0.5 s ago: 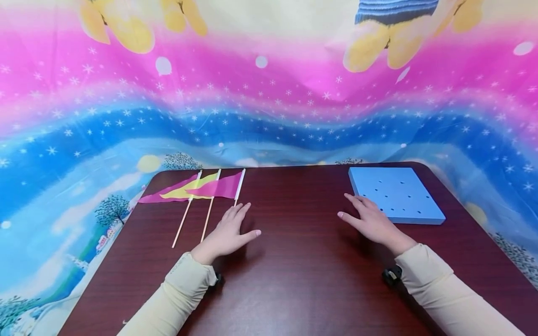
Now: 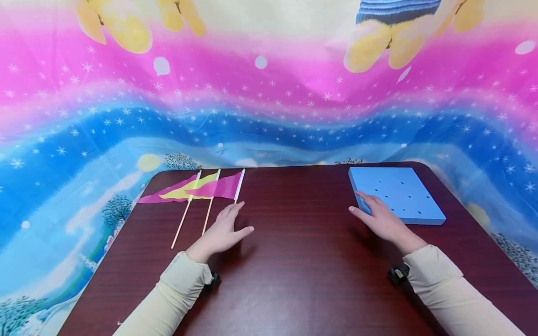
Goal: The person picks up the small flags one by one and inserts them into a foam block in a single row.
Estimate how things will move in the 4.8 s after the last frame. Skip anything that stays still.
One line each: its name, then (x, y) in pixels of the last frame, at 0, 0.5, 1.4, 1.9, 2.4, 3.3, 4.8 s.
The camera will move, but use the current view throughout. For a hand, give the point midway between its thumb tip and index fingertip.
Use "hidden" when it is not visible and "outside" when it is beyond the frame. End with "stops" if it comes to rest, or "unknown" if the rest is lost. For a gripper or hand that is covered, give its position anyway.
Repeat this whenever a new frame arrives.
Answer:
blue foam block with holes: (396, 194) (396, 194) (396, 194) (396, 194) (394, 194) (388, 194) (372, 196)
left hand: (250, 216) (243, 212) (238, 214) (234, 216) (231, 219) (234, 221) (229, 224)
right hand: (357, 201) (378, 195) (440, 198) (445, 202) (445, 206) (435, 208) (414, 207)

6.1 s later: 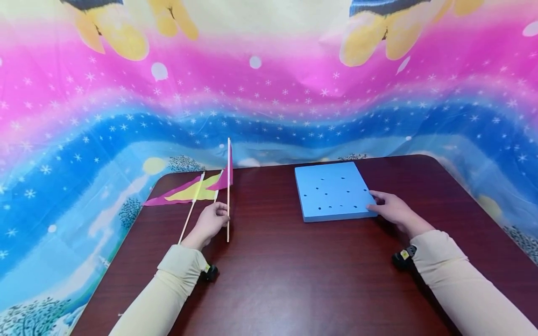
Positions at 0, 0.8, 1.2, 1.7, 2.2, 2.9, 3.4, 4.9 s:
blue foam block with holes: (334, 190) (315, 190) stops
magenta pennant flag on a stick: (228, 179) (232, 162) (231, 149) (243, 140) (252, 135) (265, 137) (265, 137) (271, 141)
left hand: (230, 215) (236, 205) (245, 194) (261, 185) (272, 178) (281, 178) stops
right hand: (373, 199) (352, 199) stops

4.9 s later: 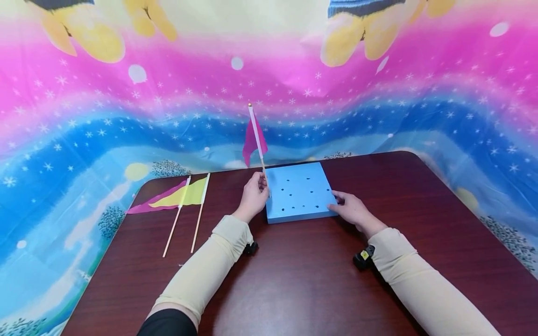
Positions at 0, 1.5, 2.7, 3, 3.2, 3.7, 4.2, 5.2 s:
left hand: (270, 182) (235, 189) (200, 202) (194, 209) (192, 211) (192, 216) (197, 223) (198, 228)

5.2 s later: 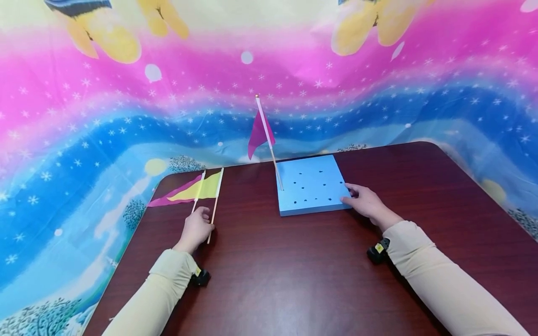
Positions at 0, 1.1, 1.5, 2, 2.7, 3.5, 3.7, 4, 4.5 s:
yellow pennant flag on a stick: (208, 189) (208, 189) (210, 179) (209, 163) (230, 133) (243, 123) (248, 121) (258, 122) (269, 121)
left hand: (213, 221) (212, 219) (218, 212) (229, 199) (253, 181) (274, 172) (279, 172) (287, 173) (296, 172)

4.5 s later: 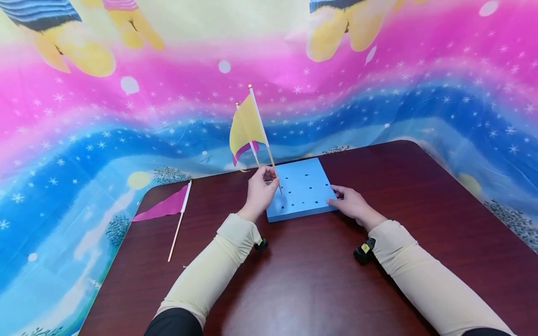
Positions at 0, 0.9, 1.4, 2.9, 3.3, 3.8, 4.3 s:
yellow pennant flag on a stick: (250, 128) (258, 133) (261, 136) (271, 140) (261, 141) stops
left hand: (280, 177) (288, 177) (288, 177) (290, 181) (290, 183) (283, 186) (270, 193)

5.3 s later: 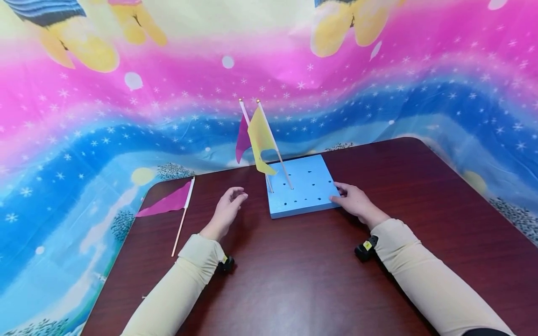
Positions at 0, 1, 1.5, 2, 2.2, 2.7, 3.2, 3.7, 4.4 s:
left hand: (247, 194) (218, 204) (203, 211) (186, 217) (179, 221) (169, 229) (172, 231) (179, 236) (173, 238)

